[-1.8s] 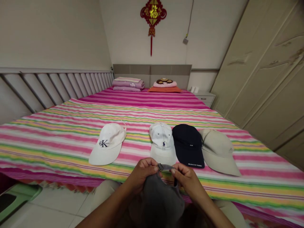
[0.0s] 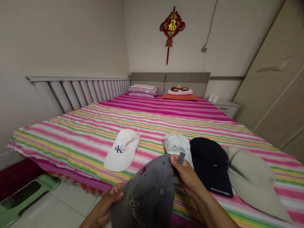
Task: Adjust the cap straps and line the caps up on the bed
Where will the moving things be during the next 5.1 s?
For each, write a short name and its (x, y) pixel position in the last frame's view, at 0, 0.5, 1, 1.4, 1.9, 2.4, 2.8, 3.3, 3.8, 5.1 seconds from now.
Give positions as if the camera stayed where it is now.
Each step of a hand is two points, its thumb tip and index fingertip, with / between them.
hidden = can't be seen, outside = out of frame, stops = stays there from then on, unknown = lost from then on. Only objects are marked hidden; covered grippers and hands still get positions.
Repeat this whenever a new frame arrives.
gray cap with white script lettering: (147, 193) (126, 140) (124, 146) (121, 146) (120, 150) stops
white cap with polo logo: (178, 147) (178, 147) (178, 147) (178, 147) (178, 147) (179, 156) (172, 164) (185, 194) outside outside
left hand: (126, 194)/(129, 190) (113, 135)/(113, 133) (112, 146)/(114, 142) (109, 149)/(112, 147) (107, 152)/(107, 153) (130, 169)/(129, 163) (148, 173)/(160, 178) (162, 173)/(166, 163) (168, 183)/(178, 177) (189, 188)/(190, 184)
right hand: (169, 157)/(169, 160) (177, 194)/(176, 195) (177, 202)/(180, 212) (177, 201)/(181, 212) (181, 197)/(182, 207) (189, 177)/(191, 179) (186, 187)/(186, 185) (212, 203)/(194, 194) (206, 192)/(202, 188) (191, 190)/(185, 181)

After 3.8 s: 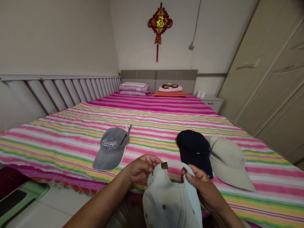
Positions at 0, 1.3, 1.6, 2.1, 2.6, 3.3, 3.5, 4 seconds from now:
white cap with polo logo: (171, 201) (174, 204) (173, 204) (171, 201) (172, 198) (156, 176) (157, 181) (157, 177)
left hand: (153, 172)/(163, 165) (170, 173)/(172, 170) (168, 170)/(166, 170) (165, 162)/(167, 166) (155, 179)/(157, 181) (141, 158)/(146, 158) (144, 162)/(149, 162) (143, 159)/(147, 160)
right hand: (185, 174)/(183, 173) (172, 174)/(168, 168) (171, 172)/(170, 168) (167, 172)/(164, 161) (172, 160)/(170, 157) (174, 167)/(171, 168) (171, 165)/(170, 166) (173, 156)/(166, 157)

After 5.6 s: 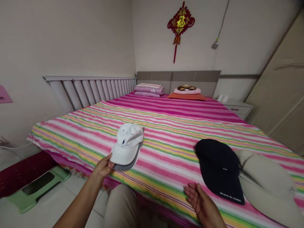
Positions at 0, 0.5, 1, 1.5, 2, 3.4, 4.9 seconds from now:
navy cap with brim lettering: (220, 168) (220, 168) (220, 168) (200, 163) (180, 204) outside (196, 204)
left hand: (113, 154)/(115, 149) (111, 157)/(111, 154) (127, 164)/(125, 154) (158, 168)/(167, 172) (172, 164)/(172, 160) (193, 195)/(193, 191) (158, 186)/(163, 184)
right hand: (195, 181)/(190, 184) (195, 181)/(191, 184) (231, 200)/(233, 199) (215, 190)/(213, 187) (238, 213)/(203, 198) (200, 188)/(203, 194) (209, 150)/(204, 154)

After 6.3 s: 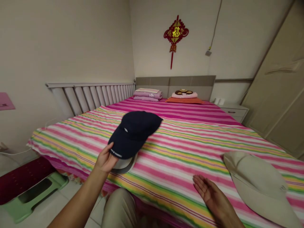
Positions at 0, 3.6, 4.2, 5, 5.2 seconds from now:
navy cap with brim lettering: (134, 133) (122, 147) stops
beige cap: (259, 186) (191, 207) (187, 227) (185, 225) (183, 223)
left hand: (114, 145)/(118, 137) (181, 178)/(183, 175) (176, 198)/(190, 188) (182, 192)/(180, 193) (178, 186)/(179, 189)

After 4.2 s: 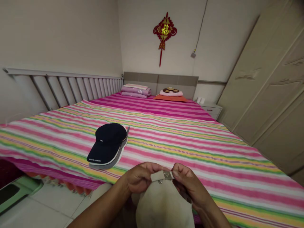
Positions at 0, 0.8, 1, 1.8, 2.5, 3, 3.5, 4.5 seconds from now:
beige cap: (164, 204) (163, 203) (162, 202) (150, 189) (157, 175) (135, 138) (107, 137) (106, 143)
left hand: (156, 181)/(169, 171) (162, 176)/(161, 178) (159, 171)/(160, 175) (139, 154)/(143, 153) (134, 199)/(142, 189) (115, 145)/(119, 139) (91, 146)/(94, 141) (97, 160)/(97, 158)
right hand: (174, 170)/(179, 178) (170, 168)/(174, 176) (171, 166)/(176, 175) (171, 165)/(172, 166) (176, 143)/(174, 144) (179, 160)/(179, 160) unknown

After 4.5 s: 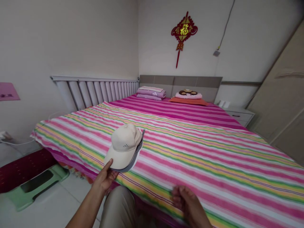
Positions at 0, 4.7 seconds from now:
beige cap: (123, 145) (153, 150)
left hand: (115, 161)/(115, 159) (176, 164)/(181, 192)
right hand: (179, 187)/(177, 192) (268, 205)/(235, 201)

